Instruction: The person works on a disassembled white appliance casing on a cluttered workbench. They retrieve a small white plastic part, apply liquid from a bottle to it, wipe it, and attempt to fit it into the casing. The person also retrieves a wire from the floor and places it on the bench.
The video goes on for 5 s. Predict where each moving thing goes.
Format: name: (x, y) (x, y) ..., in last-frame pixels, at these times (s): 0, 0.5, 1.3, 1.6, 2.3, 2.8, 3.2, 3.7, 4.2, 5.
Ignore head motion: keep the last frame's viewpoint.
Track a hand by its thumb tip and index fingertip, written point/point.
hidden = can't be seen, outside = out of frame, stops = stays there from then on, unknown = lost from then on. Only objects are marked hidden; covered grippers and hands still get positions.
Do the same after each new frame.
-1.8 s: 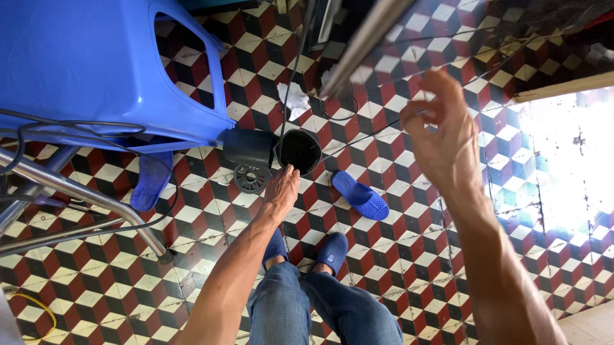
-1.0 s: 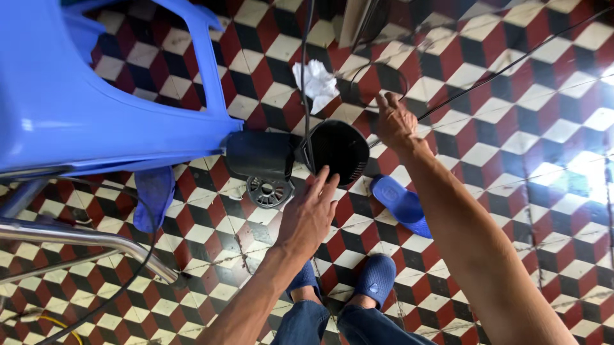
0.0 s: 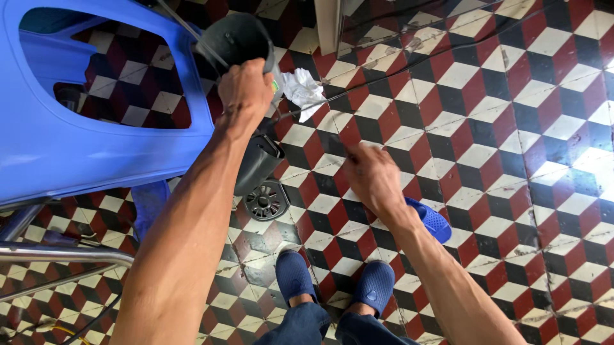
black cylindrical plastic housing: (240, 53) (262, 79) (262, 79) (262, 79) (262, 79) (262, 79) (262, 79) (262, 79) hidden hidden
short black wire: (338, 144) (353, 96) hidden hidden hidden hidden hidden hidden hidden hidden
left hand: (272, 76)/(263, 71) (270, 127)/(255, 98) unknown
right hand: (351, 164)/(352, 156) (308, 110)/(315, 102) unknown

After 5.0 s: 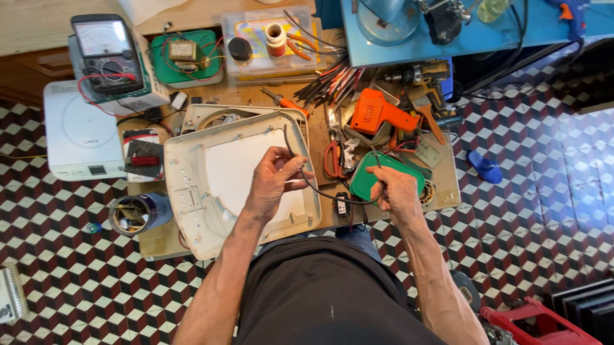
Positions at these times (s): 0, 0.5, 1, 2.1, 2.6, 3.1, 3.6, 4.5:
short black wire: (338, 198) (340, 181) (442, 130) hidden hidden hidden hidden hidden
white appliance casing cover: (242, 182) (242, 182) (242, 182) (242, 182) (238, 189) (237, 194) (238, 191) (239, 189)
left hand: (298, 160)/(294, 157) (307, 149)/(310, 143) (318, 153)/(327, 160) (280, 194)/(281, 188) (243, 122)/(243, 115) (256, 144)/(257, 136) (257, 143)/(255, 136) (261, 143)/(255, 134)
right hand: (378, 169)/(367, 169) (388, 172)/(380, 171) (489, 134)/(479, 132) (357, 178)/(354, 193) (308, 195)/(311, 196) (294, 176)/(299, 176) (291, 171)/(294, 170) (292, 168)/(295, 165)

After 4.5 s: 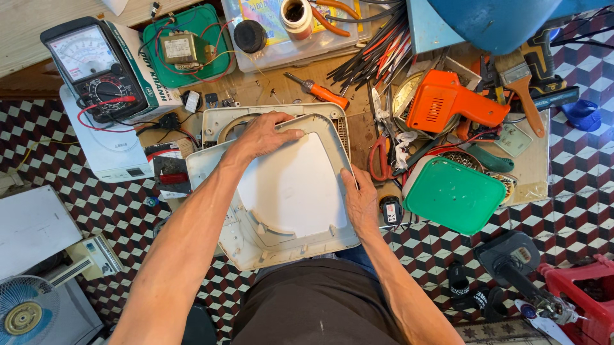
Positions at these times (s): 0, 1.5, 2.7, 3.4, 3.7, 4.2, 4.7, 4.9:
white appliance casing cover: (278, 192) (275, 190) (252, 194) (270, 204) (268, 203) stops
small crumpled white tissue: (405, 147) (405, 147) (314, 191) (308, 147) (303, 145) (306, 169) (307, 155) (311, 164)
left hand: (301, 136)/(290, 120) (301, 136)/(290, 115) (295, 191)/(302, 175) (303, 149)/(307, 143) (298, 148)/(302, 141) (315, 168)/(311, 162) (295, 159)/(290, 140) (297, 156)/(291, 120)
right hand: (345, 172)/(346, 163) (343, 173)/(344, 164) (293, 189)/(294, 185) (332, 164)/(337, 154) (330, 163)/(334, 153) (330, 162)/(336, 150) (319, 145)/(322, 138) (314, 145)/(314, 142)

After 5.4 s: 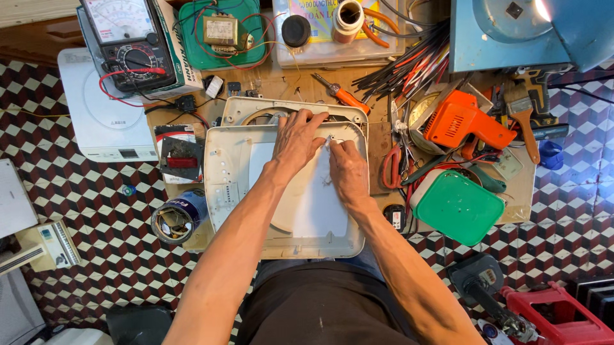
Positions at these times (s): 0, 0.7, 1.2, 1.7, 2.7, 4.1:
white appliance casing cover: (285, 190) (289, 208) stops
small crumpled white tissue: (331, 153) (378, 198) (363, 214) (378, 190) (371, 207) (385, 204)
left hand: (322, 143)/(326, 114) (333, 192)/(334, 177) (357, 224)/(361, 210) (346, 232)/(342, 207) (338, 220)/(351, 208) (376, 211)/(375, 200)
right hand: (332, 153)/(330, 143) (399, 195)/(402, 190) (368, 226)/(365, 218) (374, 215)/(373, 210) (394, 210)/(389, 198) (411, 218)/(414, 197)

